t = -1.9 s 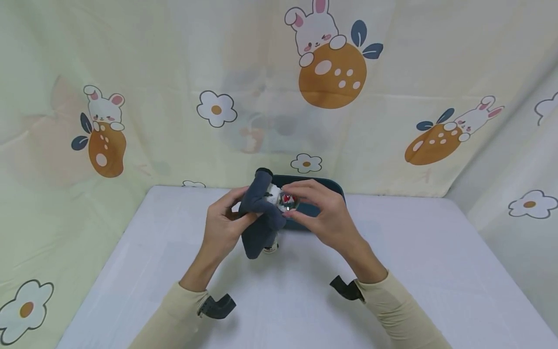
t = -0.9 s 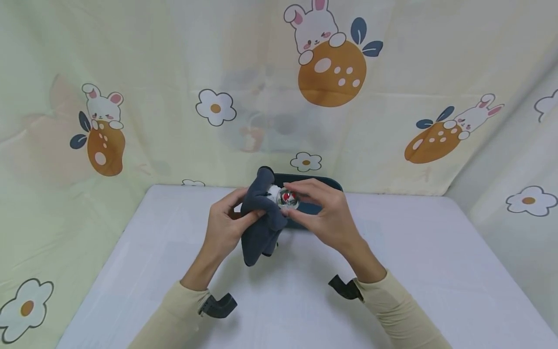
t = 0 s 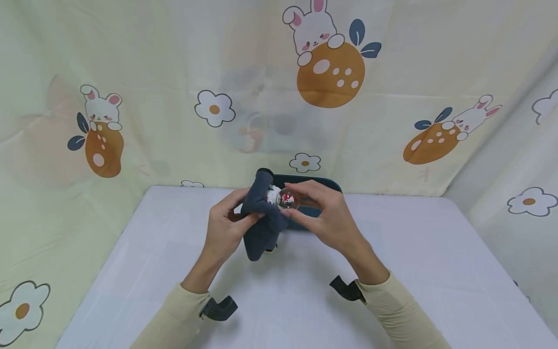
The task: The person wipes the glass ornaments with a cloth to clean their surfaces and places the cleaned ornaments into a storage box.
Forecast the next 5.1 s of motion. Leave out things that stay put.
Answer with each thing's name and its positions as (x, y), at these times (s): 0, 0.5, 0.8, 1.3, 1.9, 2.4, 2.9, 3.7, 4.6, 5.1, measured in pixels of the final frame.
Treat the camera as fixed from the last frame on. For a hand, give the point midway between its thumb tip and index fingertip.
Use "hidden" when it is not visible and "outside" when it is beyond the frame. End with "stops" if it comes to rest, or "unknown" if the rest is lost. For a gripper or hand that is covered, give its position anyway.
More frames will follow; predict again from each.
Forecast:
dark blue-gray cloth: (262, 216) (261, 221) (262, 227) (259, 231) (235, 232) (216, 235) (201, 238) (188, 241) (208, 236) (223, 233)
snow globe with red Santa: (283, 198) (285, 204) (287, 208) (287, 208) (304, 202) (310, 196) (313, 199) stops
left hand: (271, 201) (272, 202) (274, 205) (271, 209) (244, 213) (228, 217) (213, 218) (200, 222) (218, 218) (232, 216)
right hand: (294, 200) (295, 211) (295, 214) (296, 208) (311, 198) (316, 193) (319, 194) (307, 194) (278, 232) (277, 236)

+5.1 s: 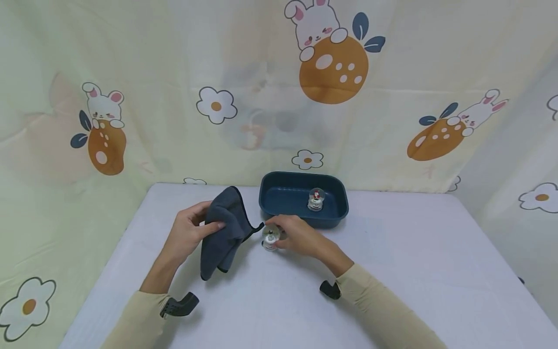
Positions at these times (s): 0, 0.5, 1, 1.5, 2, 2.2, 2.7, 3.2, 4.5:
dark blue-gray cloth: (226, 231) (238, 227) (253, 224) (263, 220) (267, 224) (263, 221) (262, 217) (261, 217) (257, 218)
snow globe with small tree: (272, 237) (284, 238) (294, 226) (301, 210) (291, 213) (287, 210) (282, 199) (278, 197) (276, 199)
left hand: (234, 213) (248, 211) (262, 208) (275, 202) (280, 204) (275, 202) (270, 199) stops
right hand: (279, 234) (290, 234) (298, 223) (303, 207) (292, 210) (291, 209) (298, 203) (291, 196) (292, 201)

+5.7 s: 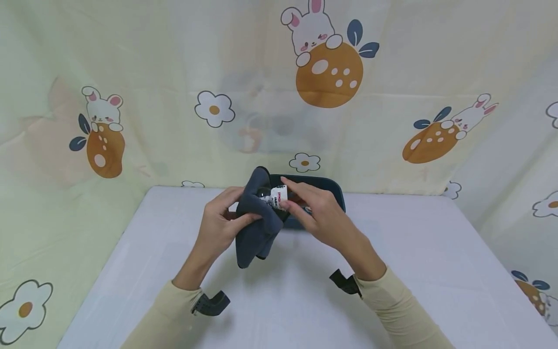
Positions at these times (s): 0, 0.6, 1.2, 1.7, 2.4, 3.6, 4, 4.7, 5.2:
right hand: (290, 194) (292, 192) (293, 198) (290, 206) (291, 202) (292, 196) (293, 203) (293, 207) (293, 202)

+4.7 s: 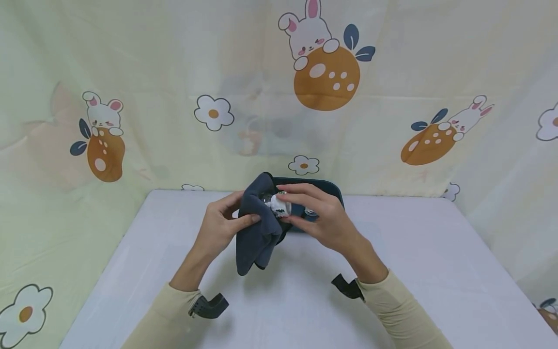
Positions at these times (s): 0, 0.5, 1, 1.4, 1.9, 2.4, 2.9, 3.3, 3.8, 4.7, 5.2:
right hand: (291, 209) (291, 203) (290, 200) (289, 200) (289, 204) (290, 208) (288, 207) (288, 203) (289, 198) (290, 207) (289, 206)

